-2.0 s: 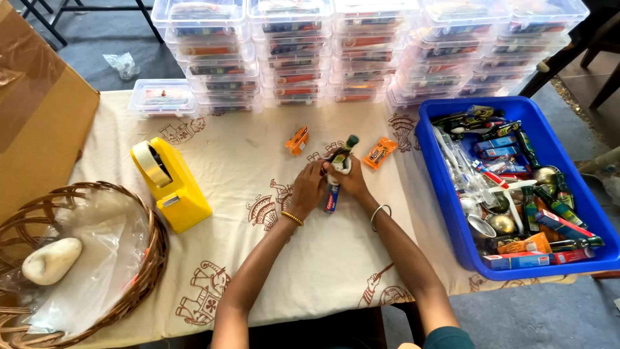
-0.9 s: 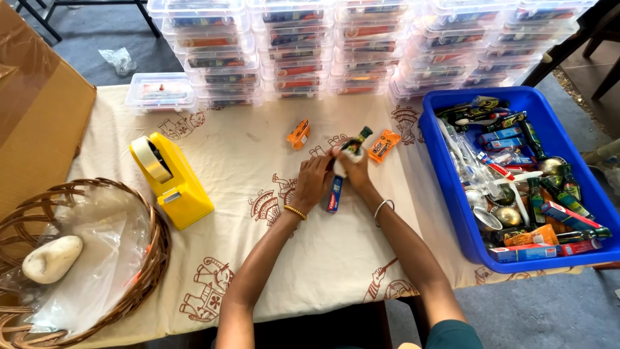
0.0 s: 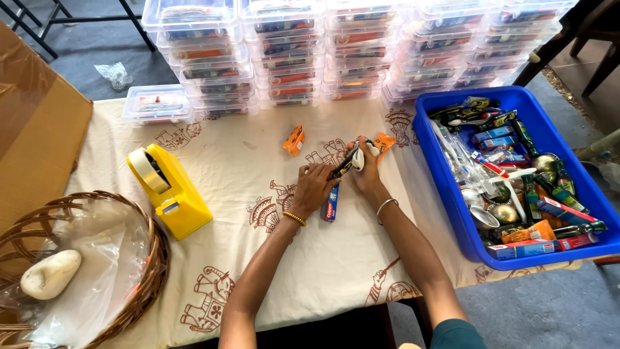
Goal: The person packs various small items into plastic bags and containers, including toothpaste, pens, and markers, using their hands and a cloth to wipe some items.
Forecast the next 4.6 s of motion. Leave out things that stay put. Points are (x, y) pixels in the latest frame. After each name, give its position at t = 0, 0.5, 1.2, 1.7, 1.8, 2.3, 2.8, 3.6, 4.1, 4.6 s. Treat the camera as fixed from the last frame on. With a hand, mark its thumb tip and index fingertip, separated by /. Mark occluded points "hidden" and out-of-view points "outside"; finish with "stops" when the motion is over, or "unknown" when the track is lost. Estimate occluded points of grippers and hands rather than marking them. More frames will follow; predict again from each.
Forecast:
small dark green bottle: (349, 161) (346, 140) (323, 147) stops
Colgate toothpaste box: (331, 202) (331, 202) (310, 159) (314, 162) (311, 160) (294, 150) (293, 157) (303, 150) (289, 148) (267, 146)
white wiping cloth: (360, 156) (349, 154) (339, 148) (332, 153) (326, 152) (307, 157) (313, 168) (338, 148) (316, 163) (311, 159)
small orange packet: (294, 141) (294, 141) (290, 134) (261, 143) (261, 143) (259, 147) (255, 171) stops
left hand: (340, 180)/(334, 167) (328, 169)/(320, 169) (302, 154)/(286, 137) (309, 156)/(298, 141) (307, 155)/(298, 141) (301, 156)/(294, 139) (283, 150)/(275, 136) (311, 160)/(294, 140) (300, 157)/(282, 142) (279, 154)/(262, 143)
right hand: (362, 139)/(359, 141) (337, 147)/(337, 143) (339, 154)/(340, 135) (323, 158)/(340, 142) (322, 158)/(336, 142) (303, 177)/(299, 153) (307, 172)/(308, 155) (339, 144)/(342, 143) (315, 170)/(326, 142) (316, 157)/(319, 155)

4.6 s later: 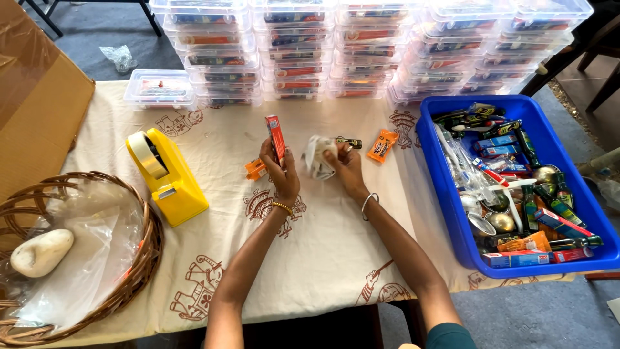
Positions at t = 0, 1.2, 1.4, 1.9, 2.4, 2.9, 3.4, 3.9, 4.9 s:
Colgate toothpaste box: (276, 141) (328, 158) (336, 161) (339, 156) (342, 152) (336, 158) (335, 164) (336, 158) (329, 158)
white wiping cloth: (319, 157) (337, 153) (346, 146) (335, 141) (360, 138) (339, 135) (332, 145) (342, 135) (341, 138)
left hand: (287, 150)/(270, 138) (329, 171)/(332, 158) (330, 171)/(340, 155) (326, 165)/(324, 149) (330, 167)/(331, 147) (338, 175)/(335, 150) (338, 182)/(333, 157) (330, 166)/(336, 174) (335, 163)/(324, 147)
right hand: (323, 155)/(326, 153) (339, 150)/(338, 145) (357, 137)/(350, 142) (331, 155)/(328, 138) (368, 136)/(362, 135) (353, 141)/(353, 129) (346, 140)/(342, 137) (351, 139)/(350, 129) (339, 147)/(341, 143)

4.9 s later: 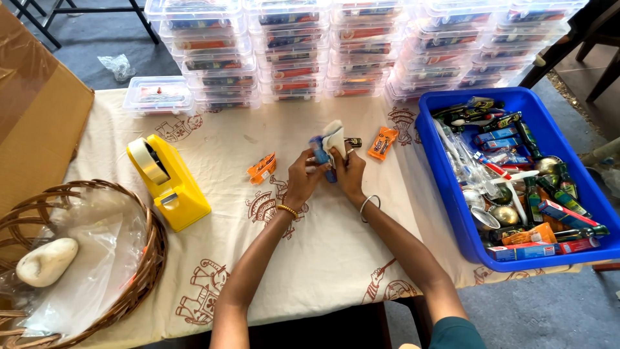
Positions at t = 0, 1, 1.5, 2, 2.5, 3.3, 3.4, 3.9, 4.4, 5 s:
Colgate toothpaste box: (323, 159) (297, 151) (288, 152) (300, 152) (311, 155) (318, 149) (311, 146) (317, 155) (312, 151) (314, 145)
white wiping cloth: (334, 139) (309, 152) (313, 145) (317, 157) (328, 141) (345, 141) (373, 124) (390, 123) stops
left hand: (329, 164)/(318, 149) (305, 159)/(298, 146) (296, 150)/(285, 143) (303, 155)/(298, 140) (302, 153)/(296, 139) (300, 148)/(295, 133) (295, 143)/(288, 129) (308, 149)/(299, 131) (302, 151)/(297, 134) (136, 193)/(89, 181)
right hand: (333, 148)/(335, 144) (312, 167)/(320, 150) (314, 156)/(325, 133) (315, 165)/(317, 164) (324, 149)/(326, 149) (345, 135)/(348, 153) (369, 121)/(371, 125) (394, 126)/(394, 106) (315, 161)/(316, 140) (318, 155)/(321, 138)

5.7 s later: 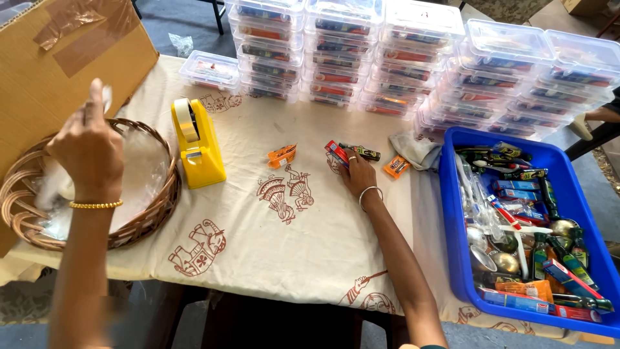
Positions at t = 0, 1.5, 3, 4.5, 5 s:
clear plastic bag: (102, 105) (336, 157) (328, 153) (322, 138) (318, 143)
left hand: (83, 114)/(91, 89) (323, 145)/(318, 146) (292, 130)/(292, 131) (334, 159)/(334, 155) (346, 180)/(347, 173)
right hand: (339, 164)/(347, 149) (354, 152)/(357, 150) (361, 156)/(363, 143) (351, 160)/(352, 158) (343, 175)/(341, 153)

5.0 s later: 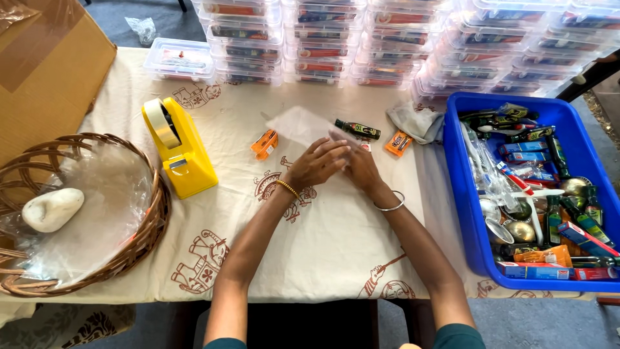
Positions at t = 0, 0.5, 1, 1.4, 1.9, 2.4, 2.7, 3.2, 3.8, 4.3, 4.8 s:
Colgate toothpaste box: (356, 146) (346, 149) (337, 152) (352, 136) (336, 139) (320, 135) (308, 134) (307, 134) (299, 132) (305, 132) (295, 132)
clear plastic bag: (308, 130) (321, 119) (284, 122) (279, 121) (275, 120) (298, 117) (304, 117) (308, 115) (317, 117) (322, 123) (305, 110)
left hand: (343, 167)/(343, 160) (313, 152)/(312, 119) (290, 126)/(293, 118) (281, 121)/(284, 111) (278, 122)/(285, 110) (306, 127)/(304, 117) (313, 131)/(309, 115) (308, 129)/(299, 115) (314, 133)/(314, 124) (313, 133)/(310, 126) (302, 128)/(296, 125)
right hand: (338, 161)/(334, 138) (321, 166)/(332, 136) (331, 165)/(338, 136) (368, 132)/(378, 127) (352, 138)/(356, 132) (339, 143)/(348, 135) (331, 150)/(339, 134) (330, 149)/(336, 141) (324, 155)/(325, 143) (325, 155)/(327, 140) (357, 137)/(363, 122)

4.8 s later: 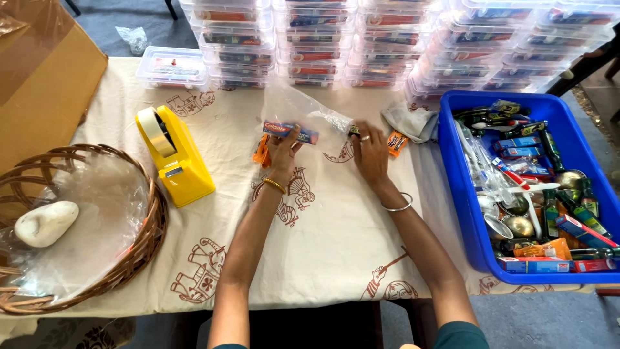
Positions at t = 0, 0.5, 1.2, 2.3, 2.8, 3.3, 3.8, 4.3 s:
small dark green bottle: (353, 129) (362, 132) (354, 127) (312, 124) (284, 117) stops
Colgate toothpaste box: (291, 133) (279, 127) (291, 127) (305, 135) (285, 129) (287, 127) (284, 127) (281, 125)
small orange packet: (396, 142) (396, 142) (396, 142) (396, 142) (381, 142) (367, 141) (353, 141) (364, 113)
clear plastic bag: (300, 111) (291, 106) (302, 106) (316, 116) (296, 108) stops
left hand: (298, 129)/(292, 127) (284, 120)/(281, 119) (297, 121)/(293, 121) (314, 131)/(311, 128) (293, 122)/(284, 116) (292, 118)/(284, 114) (289, 118)/(283, 114) (285, 115)/(277, 112)
right hand: (353, 136)/(358, 121) (356, 132)/(364, 120) (367, 125)/(370, 117) (340, 143)/(340, 137) (370, 127)/(381, 113) (367, 133)/(389, 122) (345, 140)/(359, 124) (379, 117)/(379, 113)

